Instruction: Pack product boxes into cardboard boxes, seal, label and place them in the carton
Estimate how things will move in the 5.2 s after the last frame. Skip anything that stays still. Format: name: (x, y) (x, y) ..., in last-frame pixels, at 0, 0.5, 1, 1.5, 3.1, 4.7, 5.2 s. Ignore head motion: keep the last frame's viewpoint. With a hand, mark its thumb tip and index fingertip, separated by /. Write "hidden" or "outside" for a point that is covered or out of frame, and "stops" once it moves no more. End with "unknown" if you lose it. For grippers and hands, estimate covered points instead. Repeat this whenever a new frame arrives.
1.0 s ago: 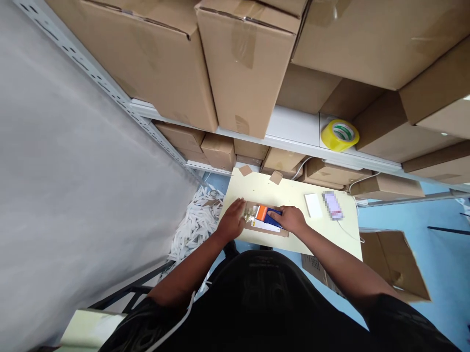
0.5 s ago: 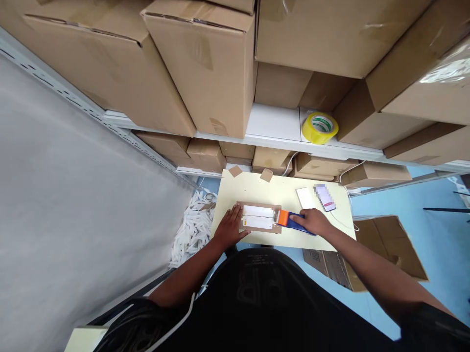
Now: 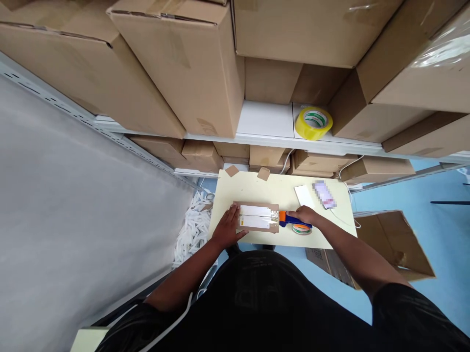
small cardboard box with white label: (256, 217) (255, 217) (256, 221) (254, 209) (248, 203) (245, 214) (247, 214)
orange and blue tape dispenser: (294, 221) (292, 220) (293, 220) (290, 219) (269, 246) (271, 218) (271, 219)
left hand: (247, 231)/(240, 206) (237, 215)/(233, 203) (237, 218)/(239, 211) (233, 227)/(230, 209) (280, 213)/(279, 210) (256, 235)/(257, 213) (261, 236)/(258, 210)
right hand: (286, 214)/(297, 221) (296, 221)/(299, 227) (279, 218)/(275, 222) (286, 226)/(289, 219) (277, 241)/(269, 247) (279, 211)/(275, 219) unknown

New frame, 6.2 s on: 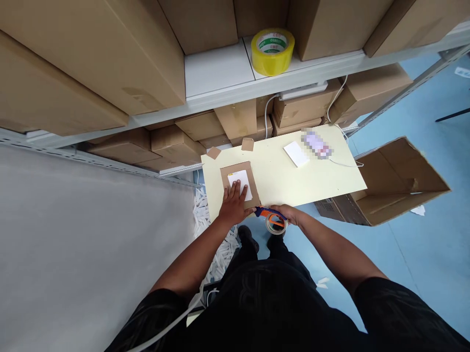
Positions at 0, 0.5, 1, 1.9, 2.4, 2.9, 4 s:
small cardboard box with white label: (240, 187) (241, 186) (242, 187) (239, 190) (240, 190) (242, 190) (253, 186)
orange and blue tape dispenser: (272, 219) (281, 211) (291, 201) (276, 153) (207, 70) (214, 63) (214, 63)
left hand: (255, 209)/(246, 186) (255, 208)/(246, 185) (255, 207)/(247, 185) (235, 190)/(235, 176) (231, 186)/(226, 169) (232, 181)/(226, 169) (234, 198)/(232, 194)

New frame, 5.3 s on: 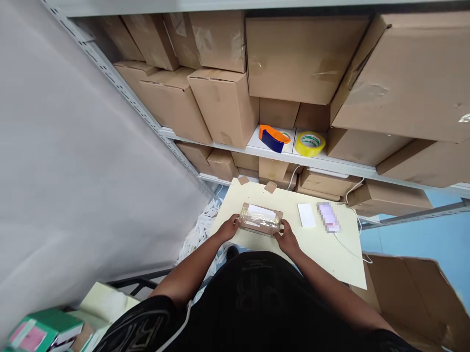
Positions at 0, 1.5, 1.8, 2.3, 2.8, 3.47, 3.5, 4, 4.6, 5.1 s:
white shipping label: (306, 215) (306, 215) (306, 215) (304, 214) (304, 215) (306, 228) (306, 228) (303, 253) (309, 223) (263, 200)
left hand: (240, 220)/(240, 217) (294, 219)/(293, 220) (312, 223)/(311, 220) (305, 205)/(305, 203) (303, 202)/(304, 203) (311, 216)/(313, 218) (310, 216)/(313, 218) (304, 219)/(312, 218) (307, 203)/(301, 210) (245, 202)/(247, 205)
right hand: (275, 231)/(279, 220) (299, 244)/(297, 247) (309, 252)/(305, 254) (309, 244)/(305, 245) (306, 240)/(303, 243) (314, 227)/(313, 232) (314, 229)/(313, 233) (312, 252)/(312, 258) (322, 228)/(320, 234) (270, 209)/(271, 212)

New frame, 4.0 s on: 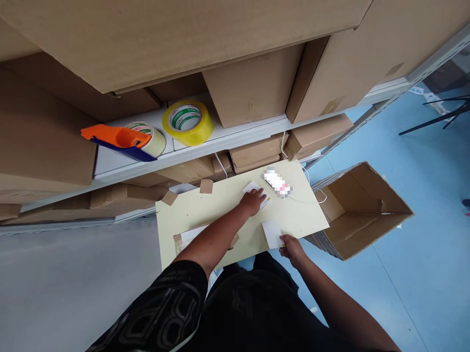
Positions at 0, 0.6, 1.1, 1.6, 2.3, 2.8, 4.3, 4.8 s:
white shipping label: (273, 234) (251, 232) (153, 272) (135, 321) outside outside (121, 339) (126, 322)
left hand: (258, 205)/(265, 197) (229, 223)/(231, 229) (109, 322)/(127, 309) outside outside outside (76, 349)/(105, 339) (103, 338)/(137, 317)
right hand: (279, 233)/(281, 238) (265, 233)/(267, 238) (179, 274)/(191, 264) (119, 332)/(149, 299) outside/(141, 335) outside/(158, 322) (157, 344)/outside (149, 331)/(106, 341)

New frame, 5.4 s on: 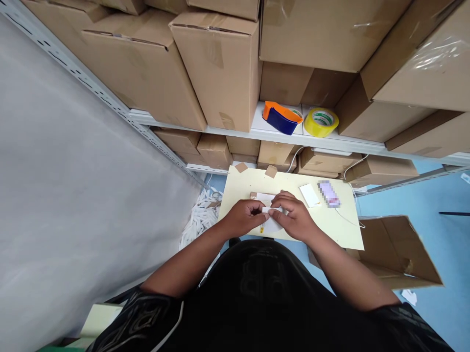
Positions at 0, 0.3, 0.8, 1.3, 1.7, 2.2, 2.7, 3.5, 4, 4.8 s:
white shipping label: (270, 221) (274, 229) (266, 212) (264, 218) (262, 219) (259, 207) (253, 196) (274, 206) (271, 203) (268, 202)
label backing paper: hidden hidden hidden hidden hidden (241, 200) (182, 223) hidden hidden hidden
left hand: (268, 215)/(262, 221) (262, 218)/(263, 221) (264, 215)/(263, 220) (263, 218)/(261, 221) (261, 217)/(260, 221) (246, 216)/(245, 219) (181, 229)/(182, 234) (206, 210)/(205, 214) (258, 205)/(256, 212) (255, 206)/(262, 199)
right hand: (270, 209)/(269, 212) (269, 216)/(271, 221) (270, 217)/(269, 217) (266, 222)/(264, 222) (264, 222)/(263, 223) (267, 205)/(267, 210) (265, 200)/(266, 202) (288, 211)/(291, 209) (284, 207)/(284, 207) (277, 209)/(276, 202)

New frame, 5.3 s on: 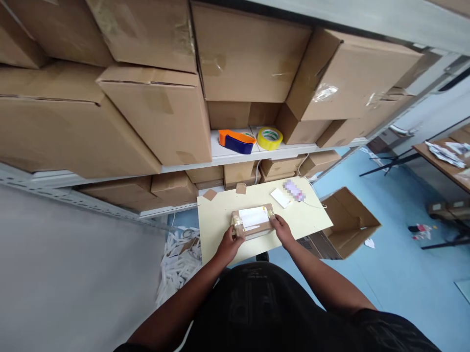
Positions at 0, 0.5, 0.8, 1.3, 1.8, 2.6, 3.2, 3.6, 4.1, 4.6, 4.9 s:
small cardboard box with white label: (253, 221) (297, 192) (354, 189) (399, 199) (381, 219) hidden hidden hidden hidden hidden hidden
white shipping label: (253, 216) (298, 188) (358, 185) (402, 195) (382, 217) hidden hidden hidden hidden hidden hidden
left hand: (243, 236)/(238, 224) (283, 201)/(275, 191) (340, 193)/(329, 184) (383, 191)/(375, 188) (368, 194)/(360, 195) (300, 311)/(290, 302) outside outside outside outside unknown
right hand: (273, 217)/(272, 216) (327, 194)/(316, 191) (382, 194)/(364, 193) (428, 216)/(408, 214) unknown

